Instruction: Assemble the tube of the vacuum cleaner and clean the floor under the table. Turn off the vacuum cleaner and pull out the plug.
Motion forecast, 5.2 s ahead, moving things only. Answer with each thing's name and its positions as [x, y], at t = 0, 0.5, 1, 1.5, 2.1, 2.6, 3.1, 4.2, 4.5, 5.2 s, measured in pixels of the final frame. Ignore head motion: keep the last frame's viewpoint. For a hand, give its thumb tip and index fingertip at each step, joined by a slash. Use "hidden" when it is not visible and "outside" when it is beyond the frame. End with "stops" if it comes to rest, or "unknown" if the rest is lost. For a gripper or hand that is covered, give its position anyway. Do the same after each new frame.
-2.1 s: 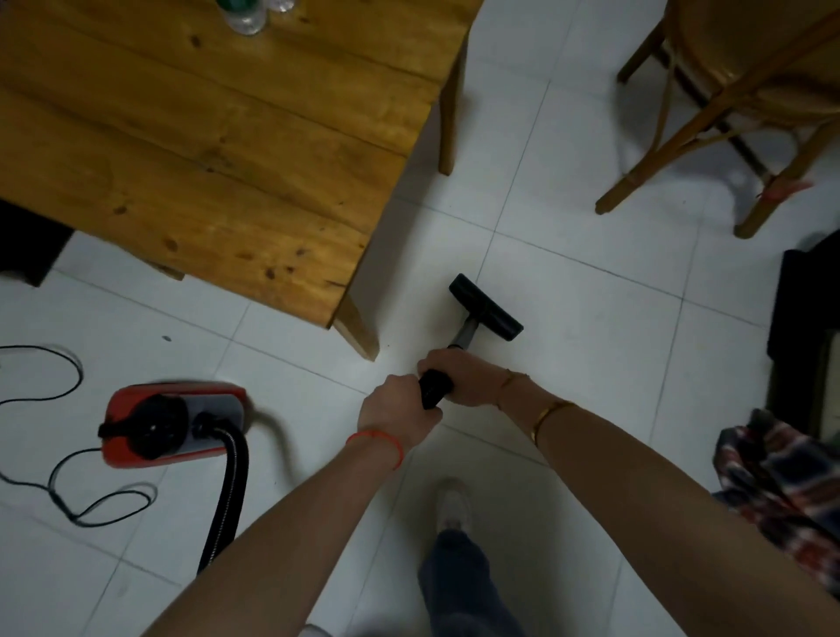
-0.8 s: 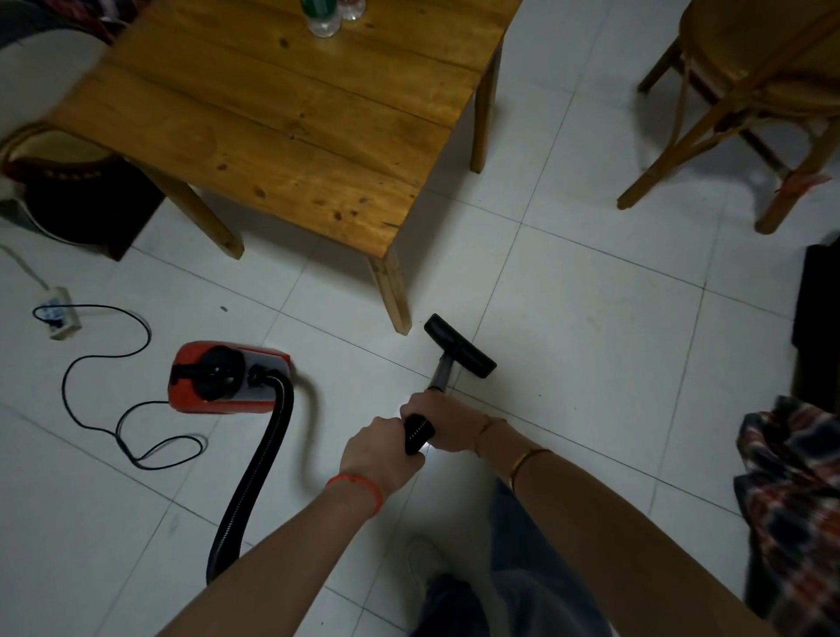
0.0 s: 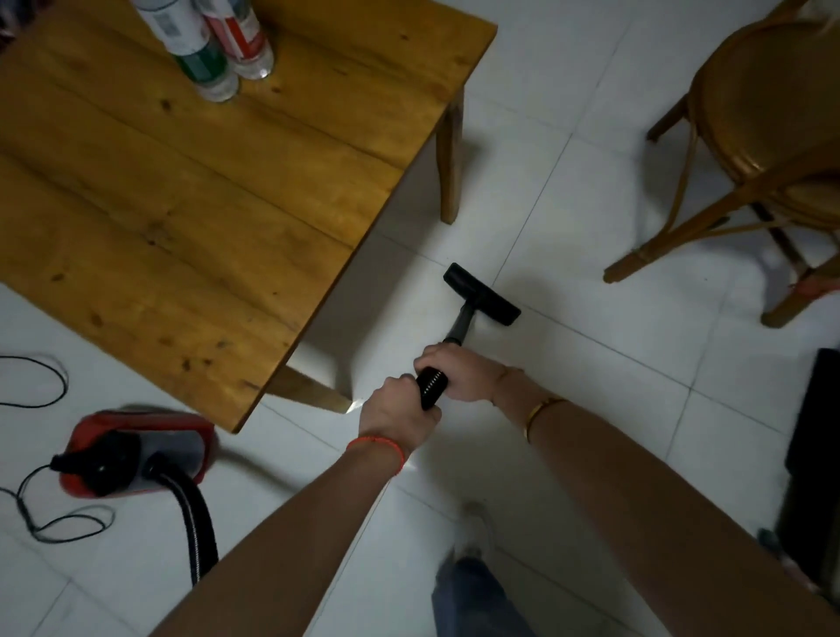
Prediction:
black vacuum hose with tube and floor nozzle: [441, 365] [453, 325] [357, 446] [178, 617] outside outside outside outside outside [8, 457]
left hand: [429, 402]/[415, 396] [441, 357]/[425, 350] [324, 502]/[318, 472] outside/[127, 609] outside outside outside outside outside [50, 484]/[61, 445]
right hand: [448, 379]/[433, 384] [455, 341]/[444, 345] [363, 458]/[348, 447] [203, 612]/[197, 601] [50, 617]/[67, 582] outside/[16, 541] outside outside outside/[14, 489] [9, 485]/[26, 452]

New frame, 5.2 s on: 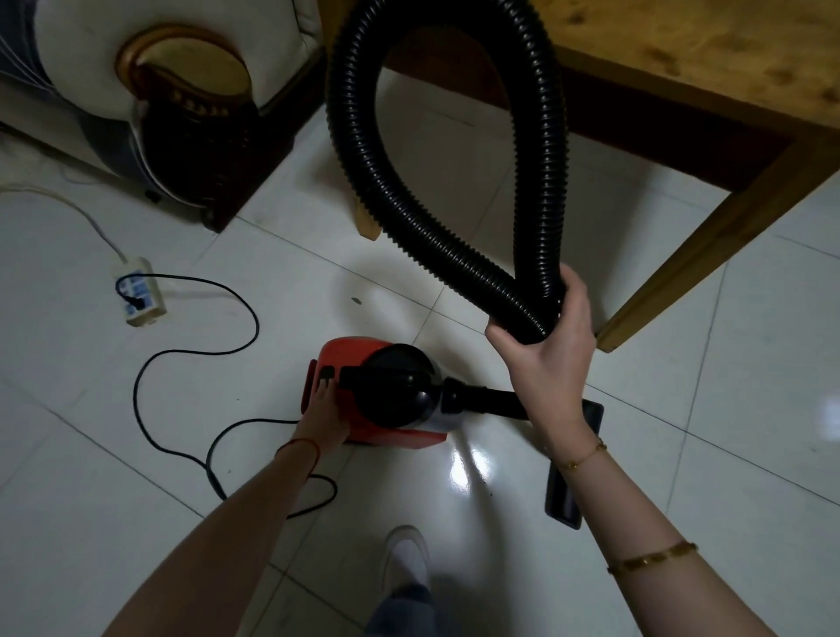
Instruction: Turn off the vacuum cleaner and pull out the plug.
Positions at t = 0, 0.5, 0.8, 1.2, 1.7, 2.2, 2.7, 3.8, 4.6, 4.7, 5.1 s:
red and black vacuum cleaner body: [383, 391] [383, 391] [384, 391] [377, 388] [301, 303] [304, 269] [324, 263] [258, 161] [270, 231] [282, 245] [296, 261]
black vacuum hose with tube and floor nozzle: [505, 276] [500, 278] [497, 278] [497, 267] [426, 189] [416, 192] [423, 208] [384, 219] [358, 180] [362, 179] [358, 166]
left hand: [332, 415]/[335, 369] [349, 406]/[339, 376] [392, 383]/[393, 367] [382, 374]/[388, 348] [306, 277]/[311, 250] [304, 253]/[311, 232] [326, 258]/[333, 238] [264, 109]/[272, 112] [273, 198]/[271, 180] [287, 222]/[281, 205] [295, 241]/[295, 226]
right hand: [494, 324]/[546, 262] [484, 320]/[532, 259] [488, 328]/[534, 262] [484, 284]/[524, 223] [328, 40]/outside [319, 78]/[366, 35] [332, 113]/[380, 62] [281, 113]/[317, 58] [251, 76]/[265, 26] [252, 75]/[268, 22] [259, 62]/[272, 16]

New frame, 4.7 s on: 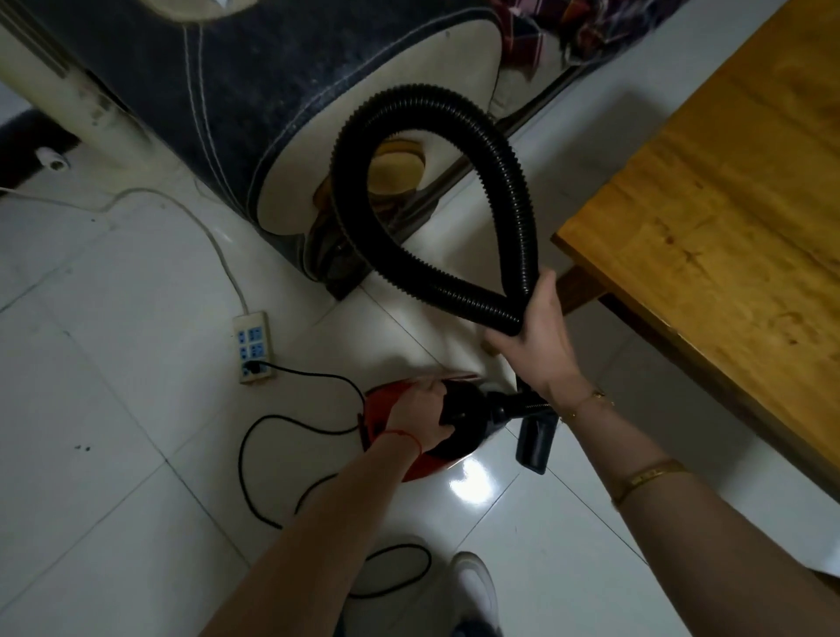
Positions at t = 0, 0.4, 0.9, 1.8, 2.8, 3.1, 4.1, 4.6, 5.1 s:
red and black vacuum cleaner body: [430, 423] [431, 418] [367, 365] [349, 351] [354, 359] stops
black vacuum hose with tube and floor nozzle: [496, 289] [496, 274] [459, 234] [482, 266] [512, 234] stops
black power cord with plug: [256, 460] [256, 460] [256, 460] [256, 460] [256, 460] [256, 460] [256, 460] [276, 409] [277, 409]
left hand: [452, 424]/[443, 386] [444, 422]/[444, 394] [370, 366]/[381, 341] [337, 343]/[337, 307] [191, 372]/[197, 341] [174, 386]/[177, 356] [246, 378]/[235, 350] [247, 373]/[240, 352] [251, 371]/[243, 357]
right hand: [485, 326]/[520, 273] [496, 313]/[527, 268] [434, 256]/[467, 221] [351, 237]/[457, 181] [260, 260]/[267, 225] [229, 331]/[234, 307] [231, 354]/[234, 352] [232, 358]/[233, 357] [228, 367]/[230, 355]

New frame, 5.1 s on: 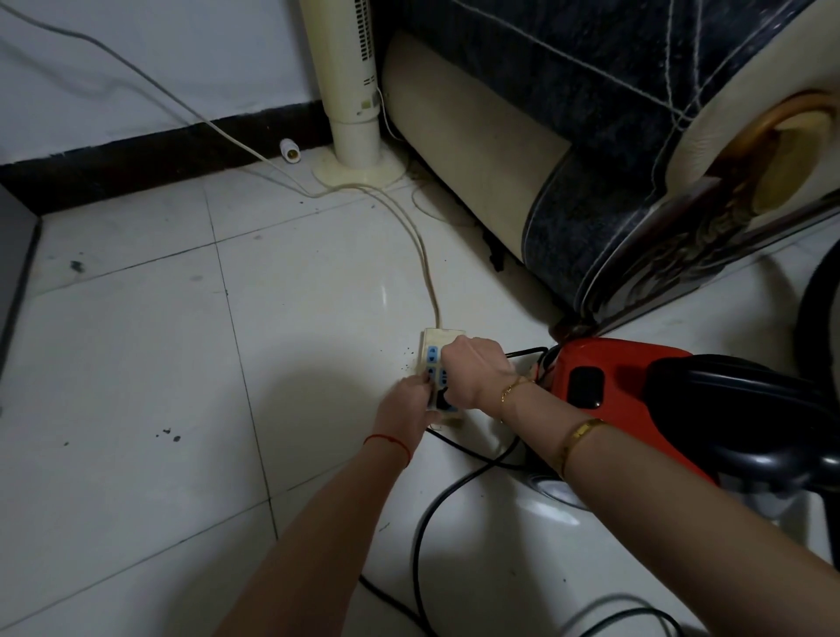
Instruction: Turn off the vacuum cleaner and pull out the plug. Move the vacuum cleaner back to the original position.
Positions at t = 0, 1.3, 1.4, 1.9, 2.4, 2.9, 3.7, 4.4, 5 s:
red and black vacuum cleaner body: [673, 423] [673, 423] [673, 423] [673, 423] [673, 423] [673, 423] [673, 423] [669, 441] [633, 427]
black vacuum hose with tube and floor nozzle: [816, 328] [816, 328] [816, 328] [816, 328] [816, 328] [816, 328] [816, 328] [820, 416] [776, 414]
black power cord with plug: [446, 486] [439, 510] [437, 522] [418, 597] [387, 562] [442, 508] [652, 358] [651, 419] [610, 396]
left hand: [444, 408]/[435, 385] [448, 453]/[432, 436] [461, 494]/[432, 472] [410, 503]/[383, 490] [368, 519]/[344, 531] [407, 392]/[415, 406] [771, 392]/[730, 362] [716, 389]/[687, 363] [659, 374]/[641, 347]
right hand: [448, 381]/[450, 366] [494, 336]/[501, 356] [496, 347]/[497, 367] [484, 356]/[468, 368] [476, 367]/[461, 380] [548, 315]/[530, 326] [780, 350]/[740, 336] outside outside/[839, 440]

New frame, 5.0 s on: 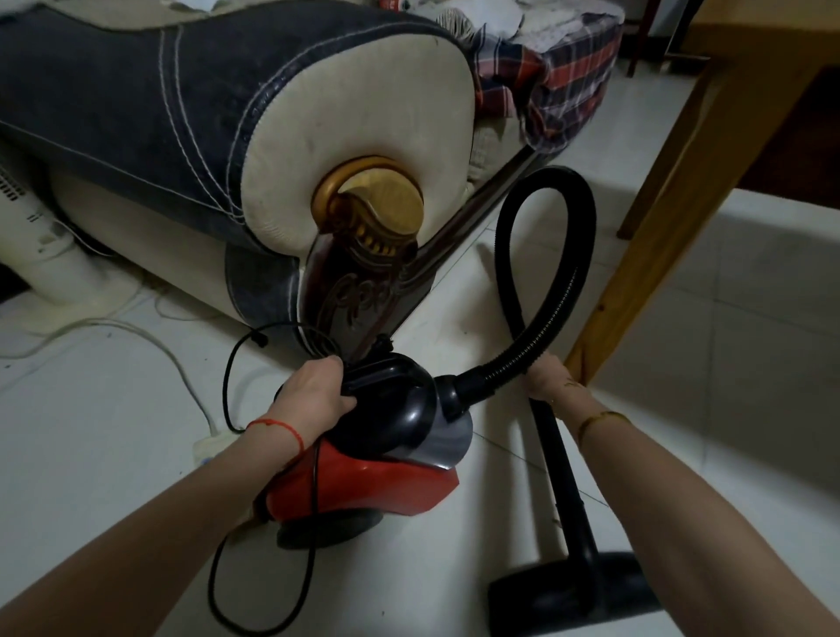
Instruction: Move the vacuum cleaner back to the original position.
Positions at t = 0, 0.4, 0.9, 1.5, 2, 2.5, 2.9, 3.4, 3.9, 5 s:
red and black vacuum cleaner body: [367, 444] [369, 442] [365, 441] [368, 442] [350, 454] [305, 472] [295, 472] [301, 464] [302, 459] hidden
black vacuum hose with tube and floor nozzle: [532, 348] [525, 351] [516, 355] [555, 300] [560, 262] [494, 257] [421, 230] [379, 265] [380, 267] hidden
black power cord with plug: [308, 440] [308, 439] [309, 443] [316, 434] [283, 439] [233, 457] [233, 465] [283, 452] [281, 451] hidden
left hand: [352, 396]/[336, 379] [351, 396]/[337, 380] [351, 395]/[338, 377] [356, 385]/[340, 371] [329, 398]/[316, 378] [283, 415]/[270, 401] [275, 416]/[259, 401] [313, 394]/[282, 391] [309, 399]/[282, 389] unknown

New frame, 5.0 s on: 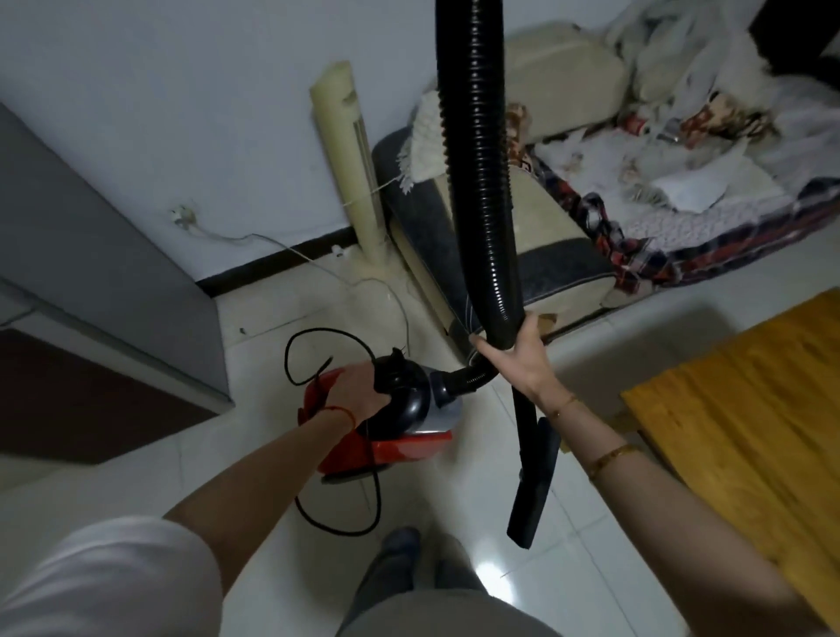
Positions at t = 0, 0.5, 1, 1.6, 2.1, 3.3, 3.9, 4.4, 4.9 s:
red and black vacuum cleaner body: [381, 418] [239, 552] outside outside outside hidden hidden hidden hidden
black vacuum hose with tube and floor nozzle: [501, 309] [310, 340] outside outside hidden hidden hidden hidden hidden
black power cord with plug: [361, 427] [214, 585] outside outside outside hidden hidden hidden hidden
left hand: [385, 392]/[379, 386] [225, 519]/[219, 520] outside outside unknown
right hand: [470, 340]/[506, 319] [292, 404]/[330, 361] outside outside outside unknown

